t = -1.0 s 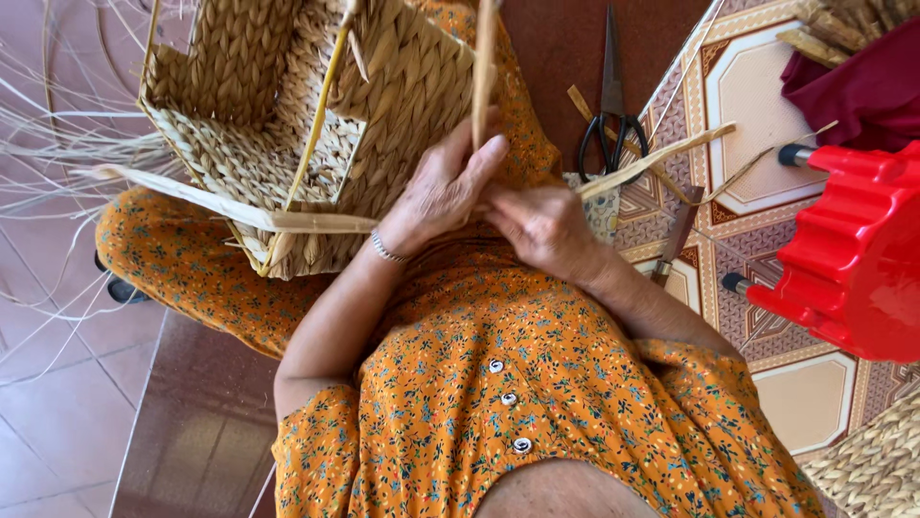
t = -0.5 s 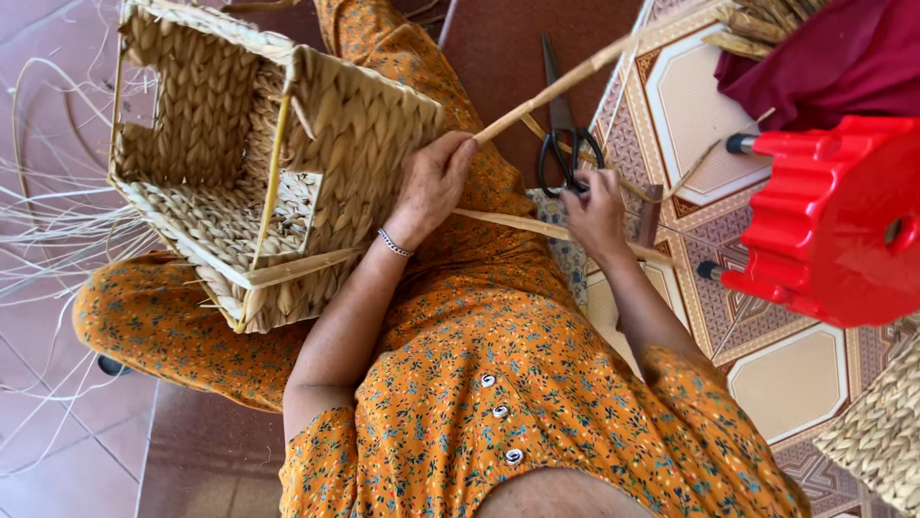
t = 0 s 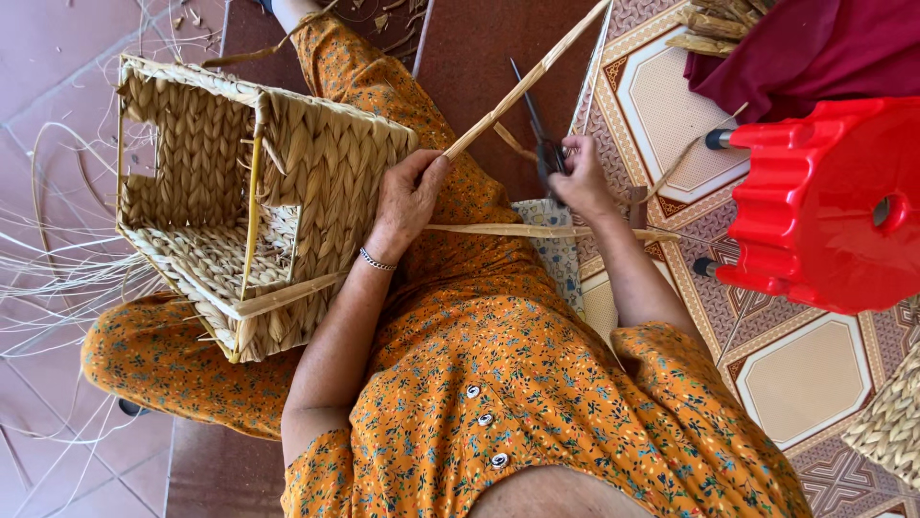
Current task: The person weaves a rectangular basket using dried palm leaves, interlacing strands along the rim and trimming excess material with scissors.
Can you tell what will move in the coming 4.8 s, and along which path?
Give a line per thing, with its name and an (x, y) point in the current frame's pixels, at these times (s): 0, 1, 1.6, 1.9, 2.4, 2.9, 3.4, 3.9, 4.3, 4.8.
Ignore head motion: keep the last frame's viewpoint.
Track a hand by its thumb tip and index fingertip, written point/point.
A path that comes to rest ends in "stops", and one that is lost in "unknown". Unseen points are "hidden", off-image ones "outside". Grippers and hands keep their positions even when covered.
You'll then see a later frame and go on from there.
black-handled scissors: (543, 141) (608, 181) (636, 104) (604, 125) stops
long dried palm leaf strand: (448, 154) (510, 156) (454, 154) (470, 165) (440, 175) (711, 209) (651, 136) (525, 177) (532, 169) (519, 169)
left hand: (445, 159)/(449, 156) (509, 158)/(510, 144) (455, 166)/(455, 136) (476, 178)/(462, 147) (366, 212)/(354, 218) (392, 106)/(446, 59) (592, 202)/(607, 118) (419, 195)/(397, 186) (335, 176)/(279, 126) (293, 145)/(282, 130)
right hand: (549, 178)/(566, 140) (608, 198)/(588, 191) (587, 140)/(600, 122) (486, 185)/(481, 165) (573, 128)/(567, 124) (841, 149)/(821, 147) (621, 211)/(602, 211) (393, 207)/(386, 179) (383, 122)/(383, 116) (350, 132)/(359, 127)

